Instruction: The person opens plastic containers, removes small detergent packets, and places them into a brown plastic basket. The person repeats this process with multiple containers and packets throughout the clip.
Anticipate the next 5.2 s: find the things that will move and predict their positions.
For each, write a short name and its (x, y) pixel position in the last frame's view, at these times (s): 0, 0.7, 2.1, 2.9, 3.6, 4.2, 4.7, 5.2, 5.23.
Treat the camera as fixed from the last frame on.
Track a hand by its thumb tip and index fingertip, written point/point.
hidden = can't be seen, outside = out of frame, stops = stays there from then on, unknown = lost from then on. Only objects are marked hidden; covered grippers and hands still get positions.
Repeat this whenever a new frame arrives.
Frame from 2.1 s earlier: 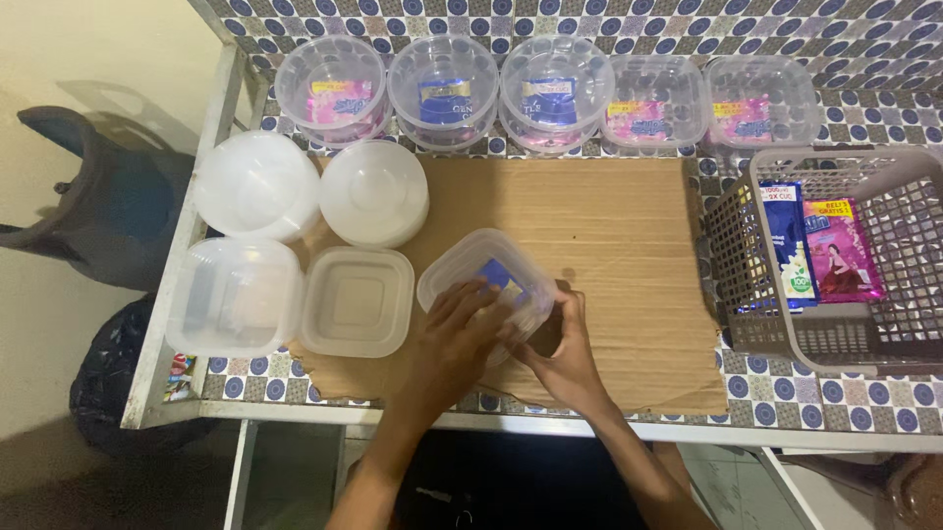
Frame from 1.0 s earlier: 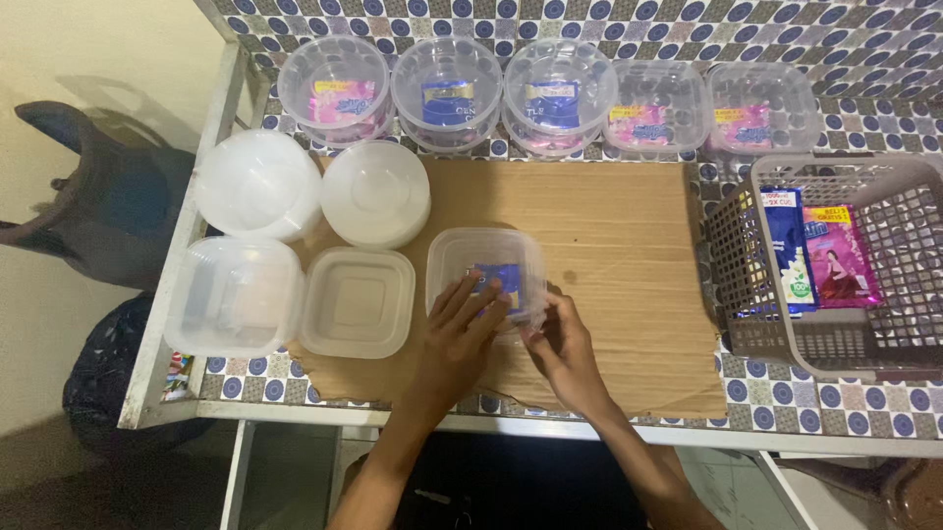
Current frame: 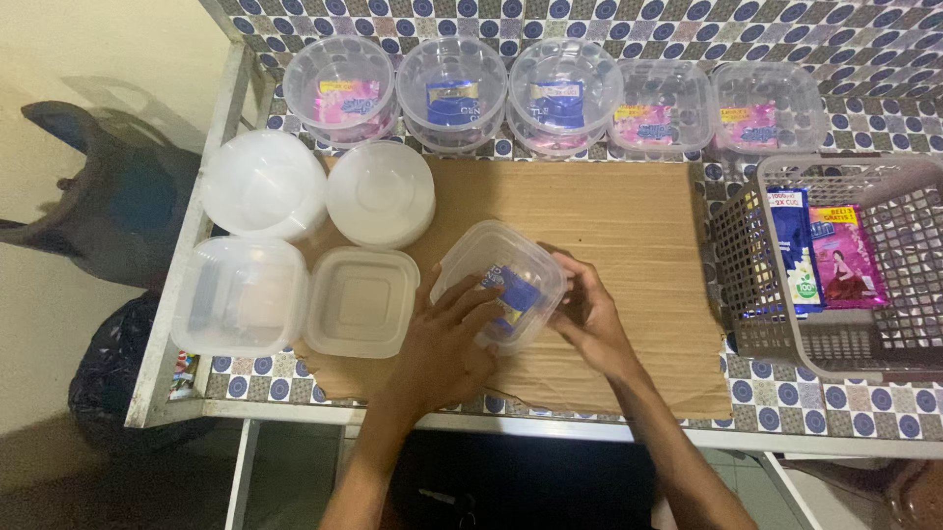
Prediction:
blue detergent packet: (508, 296) (513, 301) (499, 309) (497, 307) (498, 300) (498, 305) (489, 295) (483, 293) (482, 291)
left hand: (492, 351)/(501, 308) (511, 337)/(520, 308) (485, 352)/(495, 320) (530, 340)/(528, 310) (519, 340)/(522, 314) (540, 342)/(536, 321) (522, 344)/(534, 307) (517, 320)/(525, 292) (518, 321)/(526, 293)
right hand: (543, 314)/(552, 258) (527, 334)/(556, 279) (541, 326)/(548, 243) (540, 328)/(552, 259) (547, 304)/(545, 268) (555, 305)/(568, 272) (535, 318)/(561, 285) (533, 323)/(551, 287) (533, 324)/(552, 288)

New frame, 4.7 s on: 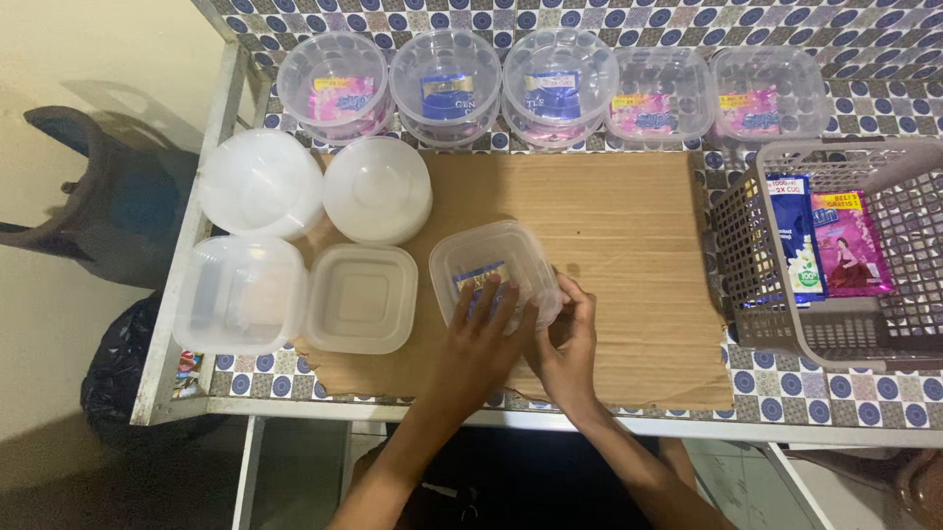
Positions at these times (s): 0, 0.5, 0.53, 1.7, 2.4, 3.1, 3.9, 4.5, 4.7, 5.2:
blue detergent packet: (483, 290) (477, 288) (476, 286) (488, 276) (483, 271) (481, 285) (483, 277) (496, 278) (503, 276) (510, 279)
left hand: (518, 338)/(529, 301) (511, 314)/(519, 286) (512, 315)/(519, 287) (521, 325)/(531, 293) (518, 312)/(523, 281) (508, 341)/(515, 300) (485, 317)/(501, 291) (493, 351)/(508, 302) (526, 364)/(510, 301) (522, 318)/(517, 284)
right hand: (531, 312)/(556, 278) (528, 317)/(546, 280) (528, 318)/(547, 281) (532, 313)/(556, 250) (525, 315)/(540, 263) (519, 332)/(546, 296) (532, 333)/(539, 295) (544, 303)/(546, 237) (545, 309)/(560, 247) (536, 318)/(561, 261)

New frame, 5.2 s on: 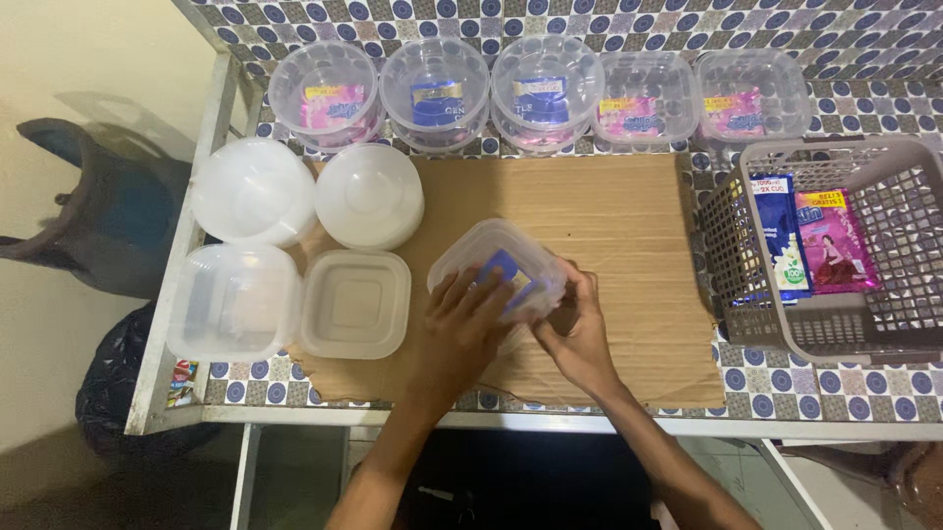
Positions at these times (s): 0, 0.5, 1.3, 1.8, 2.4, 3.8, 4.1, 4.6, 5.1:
clear square plastic container: (500, 283) (512, 291) (557, 287) (575, 274) (553, 268) (556, 257) stops
clear square plastic lid: (495, 272) (468, 253) (458, 288) (463, 288) (451, 274) stops
blue detergent packet: (504, 280) (509, 287) (551, 289) (565, 282) (538, 281) (538, 288) (527, 294) (519, 326) (508, 319)
left hand: (515, 317)/(510, 284) (454, 270)/(451, 248) (470, 324)/(427, 278) (491, 345)/(467, 300) (466, 341)/(461, 303) (530, 302)/(527, 283) (512, 315)/(515, 309) (507, 334)/(508, 324) (485, 325)/(500, 321)
right hand: (530, 318)/(554, 261) (560, 318)/(564, 258) (594, 263)/(596, 232) (558, 353)/(552, 331) (598, 359)/(573, 334) (571, 288)/(556, 266) (541, 284)/(542, 264) (525, 297)/(521, 294) (521, 321)/(518, 307)

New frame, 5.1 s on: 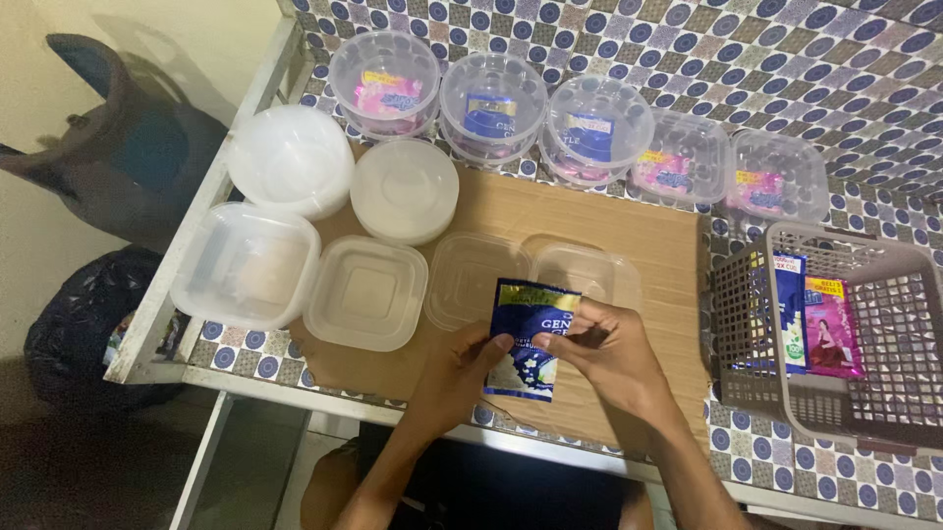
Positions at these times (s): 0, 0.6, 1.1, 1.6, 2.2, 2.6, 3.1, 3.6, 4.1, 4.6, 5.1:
clear square plastic container: (585, 280) (585, 280) (585, 280) (585, 280) (585, 280) (585, 280) (585, 280) (585, 280) (585, 315) (581, 321) (556, 308)
blue detergent packet: (530, 339) (525, 334) (534, 334) (653, 324) (801, 302) (763, 298) (772, 299) (788, 317) stops
left hand: (509, 341)/(521, 340) (504, 338)/(511, 343) (511, 346)/(518, 339) (631, 338)/(624, 322) (800, 400)/(811, 333) (798, 406)/(787, 341) (772, 396)/(775, 343) (614, 373)/(642, 342) (524, 379)/(551, 362) (518, 386)/(535, 368) (496, 381)/(521, 361)
right hand: (542, 343)/(541, 330) (534, 374)/(524, 340) (559, 356)/(550, 349) (691, 350)/(698, 314) (851, 321)/(859, 287) (797, 318)/(816, 294) (790, 314)/(834, 281) (700, 355)/(705, 325) (611, 387)/(615, 377) (607, 397)/(609, 386) (597, 391)/(601, 372)

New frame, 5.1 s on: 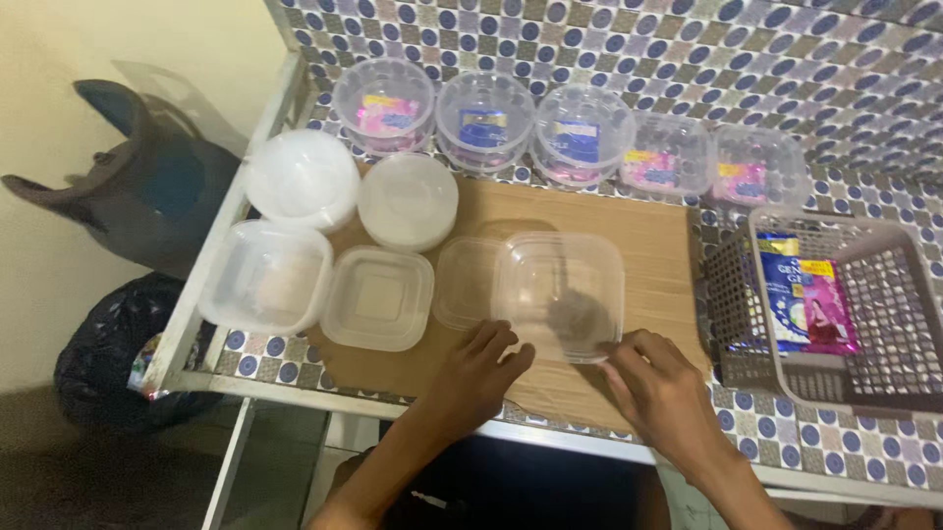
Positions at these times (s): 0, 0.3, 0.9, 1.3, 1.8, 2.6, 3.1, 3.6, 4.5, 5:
clear square plastic container: (558, 296) (514, 289) (393, 296) (321, 280) (252, 277) stops
clear square plastic lid: (471, 283) (471, 283) (471, 283) (471, 283) (471, 283) (471, 283) (475, 281) (520, 295) (471, 302) (380, 304)
left hand: (506, 368)/(528, 347) (471, 369)/(496, 341) (354, 353)/(363, 333) (341, 378)/(322, 334) (281, 343)/(277, 320) (288, 331)/(280, 314) (435, 350)/(440, 334) (481, 348)/(482, 325) (427, 373)/(426, 352) (399, 368)/(392, 337)
right hand: (602, 372)/(604, 353) (553, 365)/(554, 348) (446, 338)/(441, 292) (366, 339)/(362, 307) (300, 326)/(288, 299) (321, 337)/(313, 305) (470, 329)/(472, 296) (513, 343)/(535, 298) (510, 337)/(506, 314) (429, 361)/(418, 341)

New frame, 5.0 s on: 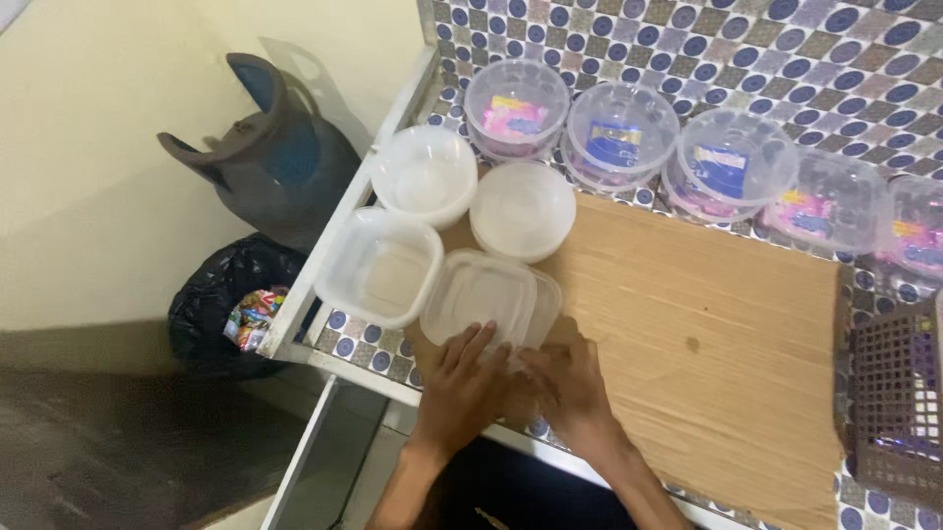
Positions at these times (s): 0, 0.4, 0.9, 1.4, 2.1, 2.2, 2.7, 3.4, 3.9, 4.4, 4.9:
round clear lidded container with pink packet: (516, 107) (516, 107) (516, 107) (516, 107) (516, 107) (516, 107) (517, 101) (549, 159) (661, 331) (671, 341) (671, 346)
left hand: (505, 379)/(506, 348) (500, 367)/(496, 336) (511, 361)/(503, 327) (556, 360)/(577, 315) (587, 274)/(589, 254) (575, 249)/(578, 219) (540, 209)/(533, 195) (557, 242)/(573, 220) (634, 395)/(659, 375) (655, 403)/(670, 385) (666, 413)/(681, 389)
right hand: (535, 378)/(528, 355) (521, 366)/(516, 339) (525, 363)/(529, 325) (601, 350)/(613, 320) (616, 281)/(613, 261) (598, 251)/(598, 231) (540, 148)/(532, 134) (578, 238)/(581, 213) (684, 405)/(688, 391) (671, 407)/(749, 379) (689, 398)/(721, 370)

